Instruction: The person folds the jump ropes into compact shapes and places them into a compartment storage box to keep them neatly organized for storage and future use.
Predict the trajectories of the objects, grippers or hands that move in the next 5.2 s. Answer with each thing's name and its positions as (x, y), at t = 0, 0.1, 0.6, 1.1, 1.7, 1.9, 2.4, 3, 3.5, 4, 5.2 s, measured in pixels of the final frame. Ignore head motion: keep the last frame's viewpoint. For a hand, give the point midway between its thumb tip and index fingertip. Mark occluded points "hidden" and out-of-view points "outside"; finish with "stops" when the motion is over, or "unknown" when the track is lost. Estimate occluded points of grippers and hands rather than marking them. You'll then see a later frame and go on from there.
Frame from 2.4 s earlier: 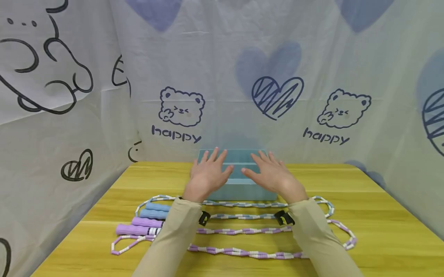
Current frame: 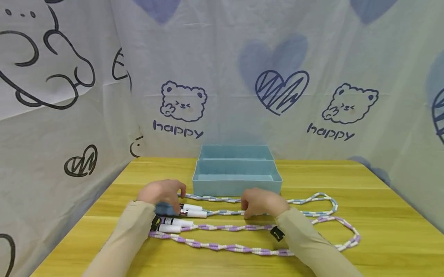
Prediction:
blue and white beaded jump rope: (225, 211) (225, 211) (226, 206) (225, 200) (223, 179) (223, 177) (227, 162) (235, 141) (234, 141) (251, 155) (249, 166)
left hand: (183, 203) (184, 204) (181, 201) (180, 193) (177, 190) (175, 188) (175, 175) (200, 155) (221, 142) (247, 159) (236, 175)
right hand: (245, 208) (247, 206) (250, 204) (245, 199) (257, 181) (263, 176) (269, 166) (275, 152) (266, 145) (248, 152) (270, 144)

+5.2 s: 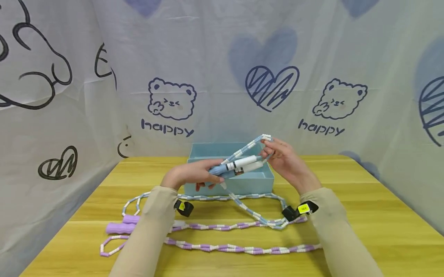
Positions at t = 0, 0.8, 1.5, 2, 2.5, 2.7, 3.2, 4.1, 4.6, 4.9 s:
blue and white beaded jump rope: (239, 165) (239, 165) (231, 157) (228, 153) (234, 159) (234, 163) (233, 164) (233, 166) stops
left hand: (226, 174) (224, 178) (213, 169) (215, 165) (226, 169) (226, 171) (219, 170) (221, 167) (211, 164) (213, 165)
right hand: (260, 142) (263, 144) (259, 148) (236, 164) (224, 179) (223, 181) (224, 183) (223, 173) (253, 180) (268, 173)

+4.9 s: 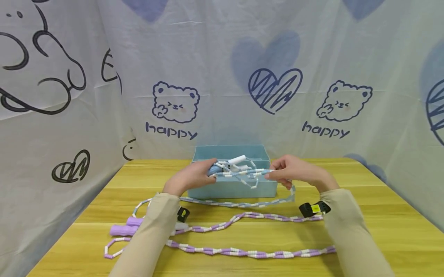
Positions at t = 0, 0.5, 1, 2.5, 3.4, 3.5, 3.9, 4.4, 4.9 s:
blue and white beaded jump rope: (237, 171) (240, 168) (240, 173) (246, 174) (242, 171) (240, 169) (234, 164) (227, 159) (227, 159)
left hand: (216, 168) (214, 168) (218, 174) (232, 174) (220, 173) (219, 171) (214, 168) (209, 162) (209, 161)
right hand: (271, 177) (277, 152) (272, 138) (272, 157) (272, 152) (272, 155) (268, 166) (264, 181) (262, 187)

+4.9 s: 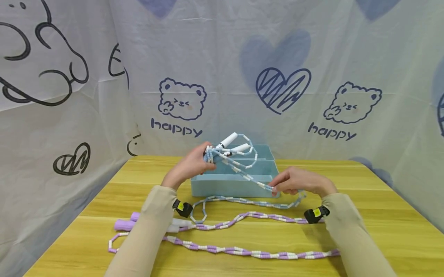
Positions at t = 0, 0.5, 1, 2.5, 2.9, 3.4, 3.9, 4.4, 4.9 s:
blue and white beaded jump rope: (232, 158) (231, 157) (232, 167) (236, 166) (240, 165) (242, 166) (245, 166) (248, 175) (247, 170)
left hand: (215, 159) (214, 159) (219, 168) (216, 166) (219, 162) (223, 166) (224, 166) (227, 175) (232, 165)
right hand: (267, 187) (248, 195) (235, 187) (271, 173) (281, 168) (280, 149) (280, 144) (287, 151) (282, 155)

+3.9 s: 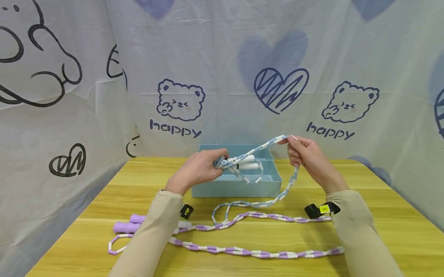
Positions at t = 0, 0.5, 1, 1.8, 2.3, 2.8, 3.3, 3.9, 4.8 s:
blue and white beaded jump rope: (244, 165) (247, 174) (246, 170) (234, 155) (231, 154) (231, 155) (235, 166) (239, 172) (239, 172)
left hand: (223, 166) (226, 175) (231, 165) (219, 154) (218, 150) (219, 152) (224, 164) (232, 172) (231, 171)
right hand: (279, 143) (286, 150) (280, 155) (271, 161) (265, 183) (255, 190) (245, 184) (244, 165) (240, 166)

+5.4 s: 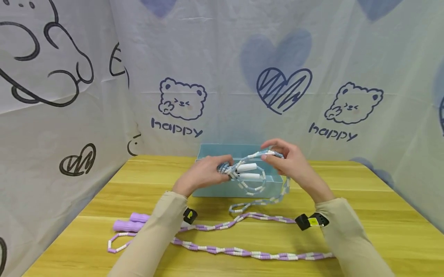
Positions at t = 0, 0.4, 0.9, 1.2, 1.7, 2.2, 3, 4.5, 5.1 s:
blue and white beaded jump rope: (248, 173) (249, 174) (250, 178) (250, 178) (254, 176) (257, 177) (247, 169) (237, 160) (241, 162)
left hand: (229, 172) (230, 173) (232, 180) (232, 179) (240, 170) (242, 175) (234, 166) (228, 155) (231, 158)
right hand: (258, 152) (266, 148) (273, 144) (281, 137) (284, 142) (283, 144) (278, 159) (251, 200) (243, 190)

